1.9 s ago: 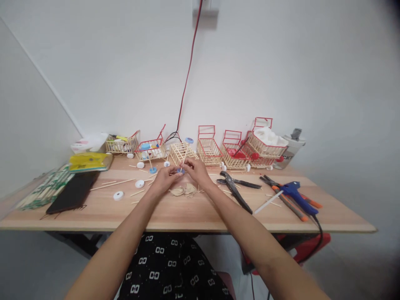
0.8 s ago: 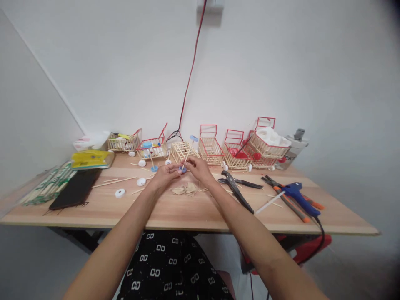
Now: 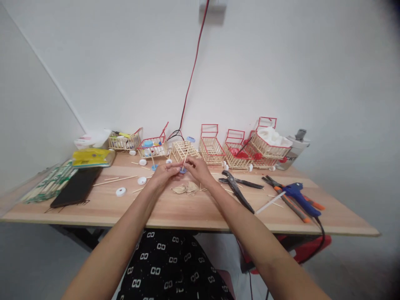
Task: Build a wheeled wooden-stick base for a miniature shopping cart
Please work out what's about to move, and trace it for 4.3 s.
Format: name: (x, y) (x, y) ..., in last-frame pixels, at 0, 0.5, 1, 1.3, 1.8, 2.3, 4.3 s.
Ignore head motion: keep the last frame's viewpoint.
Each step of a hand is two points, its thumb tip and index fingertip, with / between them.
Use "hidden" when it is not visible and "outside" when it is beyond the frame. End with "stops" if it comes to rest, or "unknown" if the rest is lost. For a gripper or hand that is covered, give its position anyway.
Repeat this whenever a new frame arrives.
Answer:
wooden axle with two blue cap wheels: (187, 155) (187, 155) (182, 159) (179, 163) (175, 168) (175, 168) (183, 156)
left hand: (182, 169)/(183, 164) (183, 168)/(184, 166) (173, 158)/(173, 154) (168, 156)/(165, 143) (165, 157)/(167, 151) (163, 157)/(164, 152) unknown
right hand: (184, 165)/(183, 167) (184, 165)/(181, 166) (182, 168)/(183, 170) (183, 170)/(184, 172) (180, 176)/(181, 178) (178, 176)/(181, 179) (189, 162)/(189, 165)

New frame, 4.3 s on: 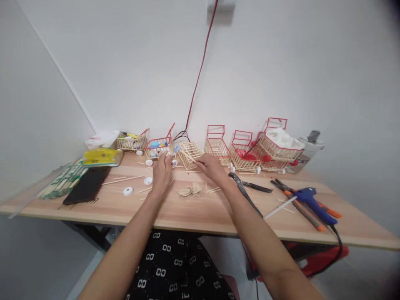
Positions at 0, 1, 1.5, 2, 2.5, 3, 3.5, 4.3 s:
wooden axle with two blue cap wheels: (189, 157) (222, 140) (219, 141) (206, 145) (186, 168) (184, 166) (187, 159) (188, 157)
short wooden sticks: hidden hidden hidden hidden (180, 175) (182, 175) (183, 176) (179, 162)
right hand: (195, 163)/(194, 166) (220, 146)/(217, 146) (217, 146)/(214, 147) (208, 151)/(204, 152) (189, 170)/(187, 172) (190, 169)/(185, 167) (194, 164)/(192, 165) (193, 161)/(191, 161)

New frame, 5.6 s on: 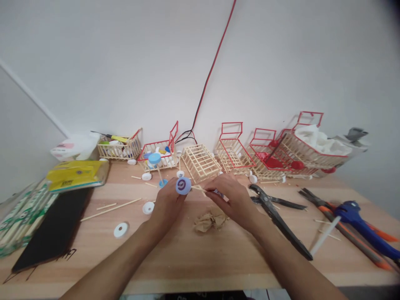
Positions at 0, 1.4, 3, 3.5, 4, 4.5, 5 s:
wooden axle with two blue cap wheels: (200, 189) (211, 169) (204, 175) (199, 183) (200, 181) (210, 174) (208, 175)
short wooden sticks: hidden (189, 190) (182, 180) (184, 177) (188, 195) (191, 201) (192, 205)
left hand: (186, 188)/(190, 190) (194, 188)/(191, 184) (178, 186)/(178, 187) (185, 183)/(181, 189) (199, 183)/(195, 189) (203, 187)/(203, 187) (204, 189)/(206, 194)
right hand: (206, 194)/(205, 194) (216, 177)/(214, 177) (209, 183)/(208, 184) (204, 189)/(202, 191) (205, 187)/(203, 189) (213, 180)/(209, 180) (211, 181)/(208, 181)

